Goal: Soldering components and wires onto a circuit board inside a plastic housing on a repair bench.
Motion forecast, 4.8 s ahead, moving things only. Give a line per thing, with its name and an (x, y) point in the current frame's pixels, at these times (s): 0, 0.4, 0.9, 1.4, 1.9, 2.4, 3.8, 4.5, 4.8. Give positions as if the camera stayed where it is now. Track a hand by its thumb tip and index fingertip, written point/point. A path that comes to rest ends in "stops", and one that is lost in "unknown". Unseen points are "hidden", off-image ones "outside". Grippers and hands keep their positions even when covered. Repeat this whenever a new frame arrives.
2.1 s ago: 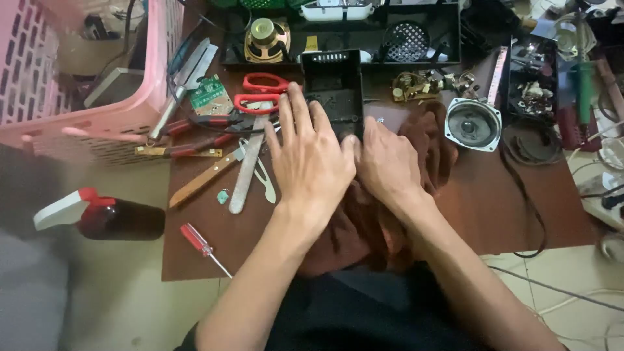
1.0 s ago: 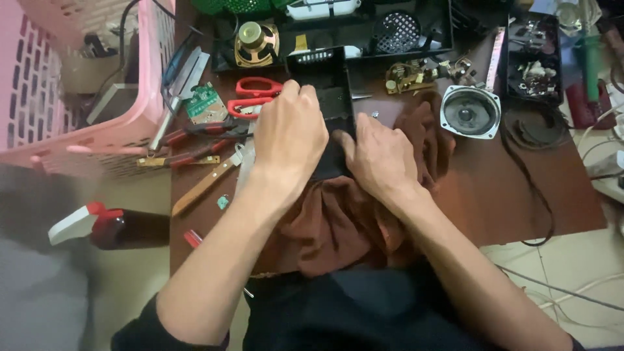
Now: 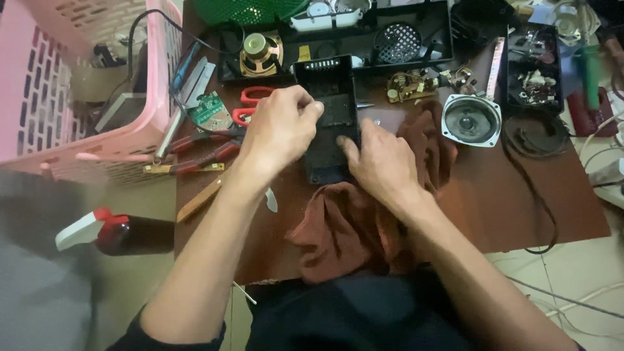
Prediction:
black plastic housing: (330, 119) (330, 125) (328, 125) (328, 127) (334, 123) (331, 125) (346, 120) (353, 114) (367, 113)
green soldering iron: (590, 70) (590, 70) (590, 70) (590, 70) (590, 70) (590, 70) (590, 70) (589, 55) (580, 59)
left hand: (317, 107)/(318, 109) (312, 117)/(317, 111) (318, 139)/(308, 121) (317, 141)/(306, 122) (320, 140)/(310, 122) (317, 140)/(309, 123) (319, 130)/(307, 121) (331, 134)/(327, 130) (334, 142)/(335, 139)
right hand: (342, 144)/(362, 142) (321, 115)/(321, 108) (316, 108)/(332, 110) (317, 106)/(325, 100) (327, 114)/(320, 112) (320, 107)/(317, 102) (561, 69)/(549, 67) (616, 74)/(614, 85) outside

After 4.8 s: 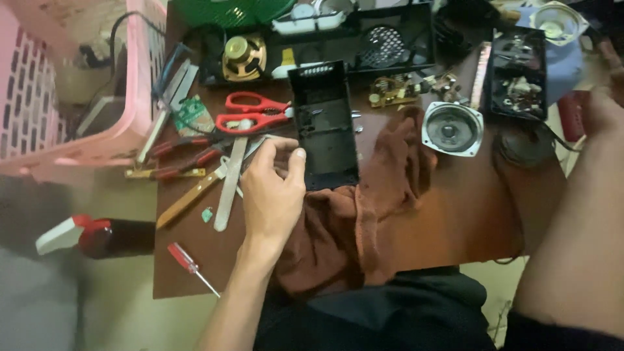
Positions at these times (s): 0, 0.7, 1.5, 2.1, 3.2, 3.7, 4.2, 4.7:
black plastic housing: (325, 125) (309, 137) (309, 137) (309, 137) (309, 137) (309, 137) (320, 124) (334, 116)
green soldering iron: (550, 57) (479, 87) (207, 156) (172, 141) (256, 159) (279, 162) (254, 155) (270, 156)
whitish tweezers: (226, 187) (226, 187) (226, 187) (226, 187) hidden hidden (328, 128) (367, 132)
brown cloth: (355, 210) (355, 210) (355, 210) (355, 210) (355, 210) (355, 210) (347, 228) (351, 228)
left hand: (299, 153)/(301, 149) (289, 177)/(294, 175) (196, 163)/(203, 146) (137, 139)/(154, 138) (266, 143)/(267, 142) (298, 145)/(291, 144) (270, 138)/(267, 138) (289, 139)/(285, 143)
right hand: (599, 65)/(607, 47) (521, 79)/(509, 106) (168, 180)/(216, 161) (244, 203)/(251, 208) (272, 203)/(279, 205) (307, 201)/(296, 188) (294, 145)/(351, 128) (326, 158)/(371, 133)

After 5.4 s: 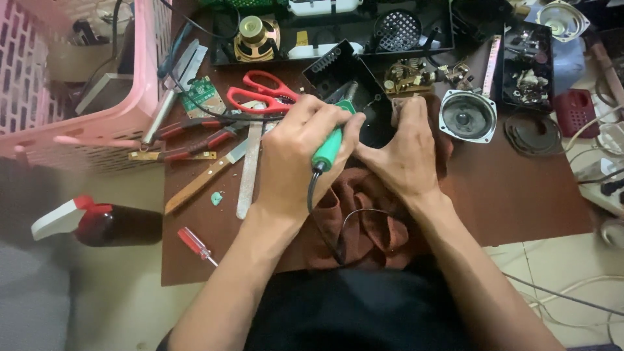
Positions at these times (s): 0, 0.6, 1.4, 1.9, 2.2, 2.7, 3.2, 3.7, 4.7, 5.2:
black plastic housing: (359, 94) (359, 95) (345, 121) (347, 118) (348, 118) (346, 117) (348, 116) (340, 121) stops
green soldering iron: (335, 132) (327, 132) (265, 67) (267, 50) (262, 44) (263, 40) (264, 36) (253, 69) (262, 48) (254, 43)
whitish tweezers: (396, 113) (396, 113) (391, 112) (392, 112) (393, 113) (392, 111) (393, 112) (384, 123) (385, 120) (386, 118)
left hand: (360, 117)/(350, 121) (358, 124)/(347, 126) (291, 45)/(279, 67) (271, 21)/(272, 46) (270, 16)/(269, 46) (268, 13)/(268, 38) (263, 8)/(266, 25) (283, 27)/(265, 64) (271, 13)/(271, 46) (263, 7)/(266, 39)
right hand: (355, 130)/(391, 117) (349, 136)/(392, 117) (349, 159)/(381, 111) (351, 155)/(382, 117) (351, 153)/(383, 115) (353, 151)/(379, 109) (350, 154)/(380, 108) (343, 162)/(384, 134) (343, 157)/(375, 119) (345, 154)/(386, 132)

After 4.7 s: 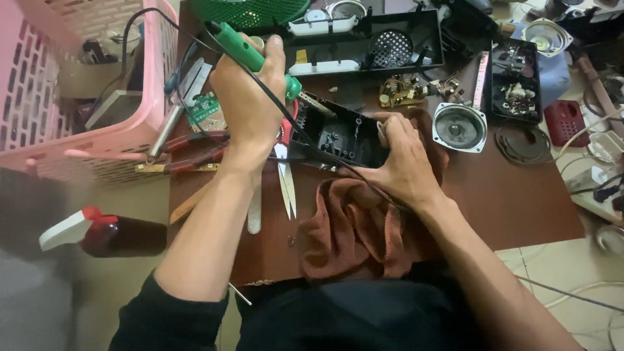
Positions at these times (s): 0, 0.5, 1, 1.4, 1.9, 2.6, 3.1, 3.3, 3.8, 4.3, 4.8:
green soldering iron: (265, 67) (257, 63) (266, 74) (277, 70) (269, 64) (255, 75) (269, 84) (266, 82) (261, 72) (265, 72) (277, 66)
left hand: (274, 36)/(273, 65) (266, 31)/(269, 59) (269, 41)/(267, 73) (286, 36)/(280, 72) (279, 31)/(276, 66) (250, 10)/(250, 37) (242, 17)/(255, 62) (240, 18)/(254, 69) (234, 6)/(253, 49) (234, 2)/(258, 61) (254, 0)/(270, 41)
right hand: (342, 167)/(372, 131) (344, 165)/(382, 143) (345, 167)/(377, 139) (346, 168)/(370, 128) (343, 172)/(362, 120) (346, 172)/(363, 123) (346, 170)/(365, 126) (345, 171)/(366, 130) (347, 170)/(366, 128) (346, 171)/(367, 131) (347, 170)/(364, 126)

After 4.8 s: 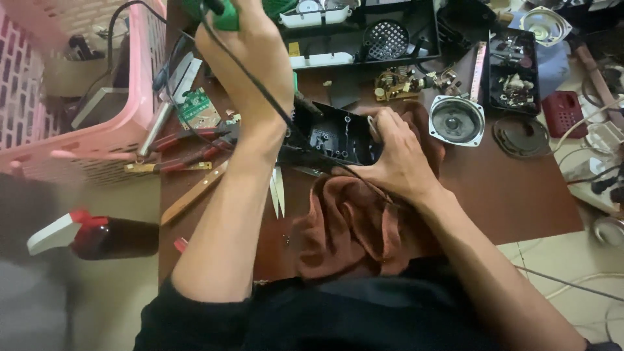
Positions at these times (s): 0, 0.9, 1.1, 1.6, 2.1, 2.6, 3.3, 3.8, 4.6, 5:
black plastic housing: (331, 137) (330, 137) (330, 136) (332, 135) (332, 135) (323, 134) stops
green soldering iron: (263, 59) (247, 69) (248, 79) (253, 56) (247, 60) (238, 71) (250, 71) (247, 64) (254, 73) (236, 62)
whitish tweezers: (372, 127) (373, 127) (373, 127) (381, 111) (392, 89) (364, 105) (361, 107) (359, 109) (365, 109) (371, 106)
left hand: outside/(255, 32) outside/(225, 47) (195, 14)/(231, 63) outside/(232, 41) outside/(232, 48) (191, 1)/(226, 57) (208, 7)/(243, 56) (208, 8)/(248, 51) (211, 9)/(241, 56) outside/(218, 49)
right hand: (341, 166)/(358, 120) (339, 168)/(362, 124) (340, 168)/(364, 127) (369, 136)/(371, 111) (369, 86)/(370, 97) (351, 108)/(353, 110) (348, 108)/(352, 109) (348, 109)/(348, 108) (350, 109)/(352, 111) (358, 105)/(360, 108)

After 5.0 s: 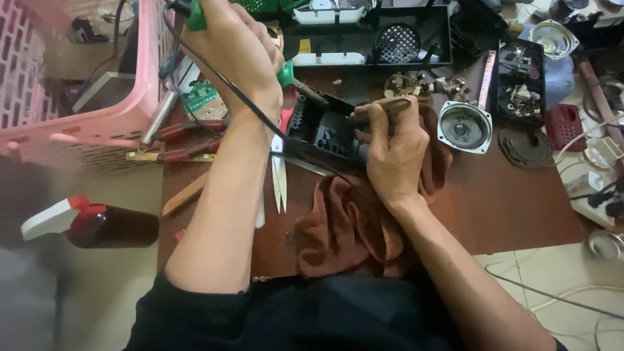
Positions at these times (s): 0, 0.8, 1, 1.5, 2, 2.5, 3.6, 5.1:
black plastic housing: (331, 132) (332, 134) (330, 135) (332, 148) (322, 156) (323, 151) (338, 134) (324, 142)
green soldering iron: (255, 55) (256, 66) (253, 67) (243, 83) (228, 156) (228, 134) (277, 123) (242, 97)
whitish tweezers: (386, 107) (384, 120) (382, 120) (375, 123) (361, 121) (362, 116) (405, 105) (374, 105)
left hand: outside/(239, 40) outside/(253, 49) outside/(245, 55) (210, 3)/(241, 63) (251, 143)/(249, 146) (238, 102)/(228, 139) (307, 102)/(285, 111) (259, 80)/(247, 93)
right hand: (374, 105)/(374, 109) (390, 104)/(385, 100) (389, 102)/(384, 100) (376, 105)/(359, 113) (361, 104)/(332, 118) (362, 99)/(338, 116) (400, 99)/(390, 107) (370, 104)/(370, 110)

